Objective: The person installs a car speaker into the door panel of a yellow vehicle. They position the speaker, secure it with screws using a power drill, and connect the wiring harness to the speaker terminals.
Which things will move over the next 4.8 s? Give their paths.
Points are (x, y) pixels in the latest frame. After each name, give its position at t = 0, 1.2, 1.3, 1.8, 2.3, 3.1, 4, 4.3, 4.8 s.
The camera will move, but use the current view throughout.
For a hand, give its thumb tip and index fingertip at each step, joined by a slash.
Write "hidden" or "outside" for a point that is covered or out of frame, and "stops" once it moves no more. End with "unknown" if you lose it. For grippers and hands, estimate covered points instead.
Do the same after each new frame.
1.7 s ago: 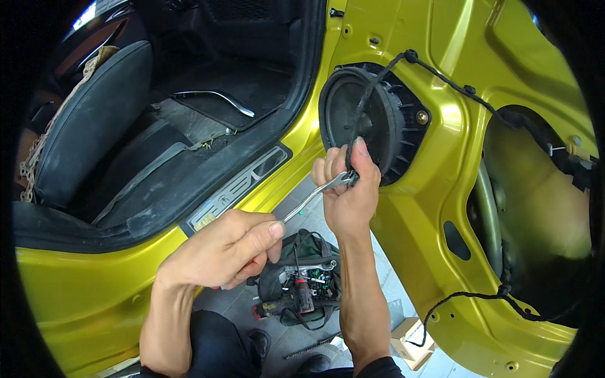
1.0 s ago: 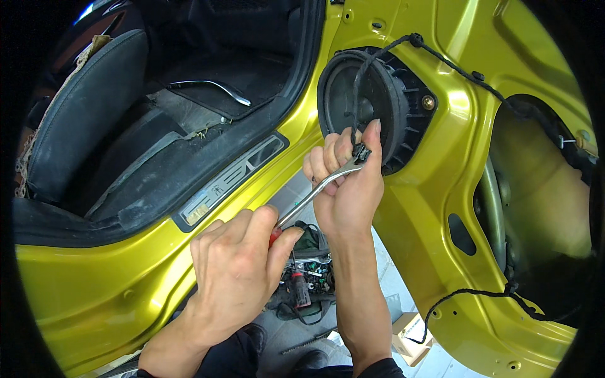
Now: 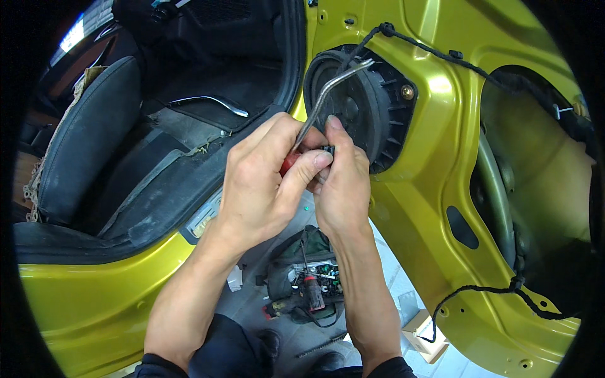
red-handled metal trim clip pry tool: (296, 148) (261, 165) (270, 171) (269, 164) (266, 218) (285, 210) (290, 230) (289, 222) (289, 209)
black wiring harness with connector: (327, 152) (311, 156) (312, 160) (308, 156) (301, 131) (307, 134) (320, 138) (320, 141) (320, 143)
left hand: (320, 158)/(309, 149) (303, 161)/(292, 153) (305, 161)/(300, 158) (297, 159)/(298, 156) (274, 223)/(277, 217) (288, 212)/(298, 217) (294, 202)/(310, 232) (301, 210)/(302, 240) (298, 212)/(284, 222)
right hand: (335, 122)/(300, 141) (328, 131)/(307, 154) (332, 135)/(307, 154) (326, 137)/(305, 148) (324, 121)/(306, 131) (328, 126)/(301, 123) (336, 137)/(320, 134) (335, 138)/(320, 135) (335, 141)/(322, 147)

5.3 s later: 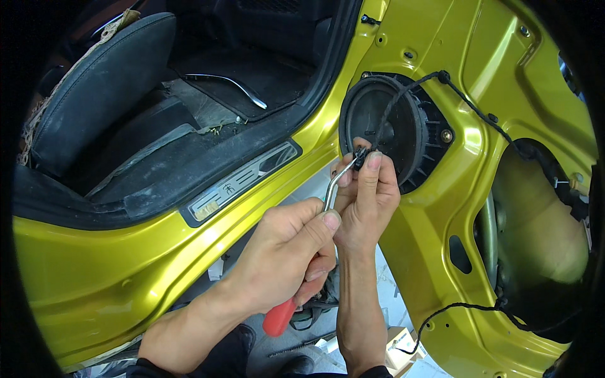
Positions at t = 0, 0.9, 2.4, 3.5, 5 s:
red-handled metal trim clip pry tool: (321, 225) (318, 218) (304, 203) (308, 219) (304, 197)
black wiring harness with connector: (360, 157) (355, 157) (361, 167) (358, 174) (378, 180)
left hand: (333, 208)/(337, 237) (328, 227)/(315, 237) (316, 210)/(299, 212) (316, 219)/(301, 225) (321, 199)/(305, 207)
right hand: (375, 155)/(353, 143) (374, 155)/(351, 156) (386, 157)/(352, 165) (382, 162)/(345, 172) (401, 163)/(360, 176)

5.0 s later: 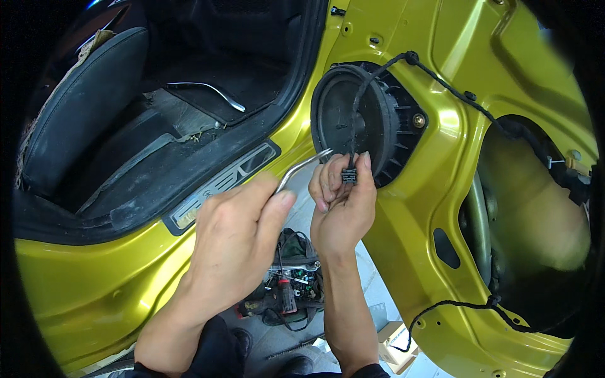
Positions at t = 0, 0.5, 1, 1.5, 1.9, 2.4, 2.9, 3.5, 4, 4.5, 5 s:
red-handled metal trim clip pry tool: (271, 198) (298, 149) (282, 144) (280, 228) (281, 263) (288, 248) (280, 243) (273, 241) (268, 223) (251, 211) (262, 227)
black wiring harness with connector: (350, 175) (350, 173) (350, 172) (350, 170) (354, 169) (353, 167) (347, 163) (341, 162) (337, 146) (321, 147) (342, 144)
left hand: (287, 199)/(273, 209) (325, 168)/(309, 176) (314, 154)/(295, 161) (302, 236)/(288, 222) (296, 283)/(288, 243) (295, 266)/(290, 227) (280, 263)/(281, 217) (285, 256)/(284, 237) (275, 223)/(284, 247) (259, 216)/(245, 227) (279, 224)/(272, 233)
right hand: (373, 155)/(330, 172) (350, 149)/(310, 158) (338, 141)/(308, 160) (374, 145)/(337, 163) (380, 143)/(339, 168) (384, 142)/(339, 159) (379, 139)/(336, 167) (379, 142)/(323, 161) (351, 149)/(310, 158) (327, 149)/(307, 161) (362, 142)/(318, 167)

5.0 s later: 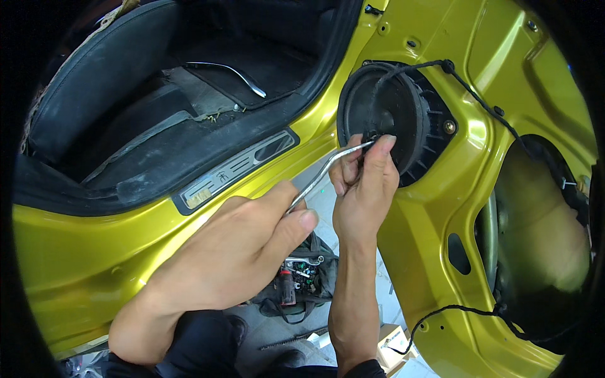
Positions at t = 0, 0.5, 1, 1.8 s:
red-handled metal trim clip pry tool: (284, 214) (286, 211) (276, 207) (266, 194)
black wiring harness with connector: (372, 139) (368, 144) (364, 146) (338, 141)
left hand: (303, 212)/(292, 221) (308, 214)/(282, 244) (296, 210)/(266, 246) (280, 189)/(272, 229)
right hand: (392, 140)/(344, 159) (392, 144)/(342, 153) (388, 142)/(341, 157) (320, 145)/(330, 117)

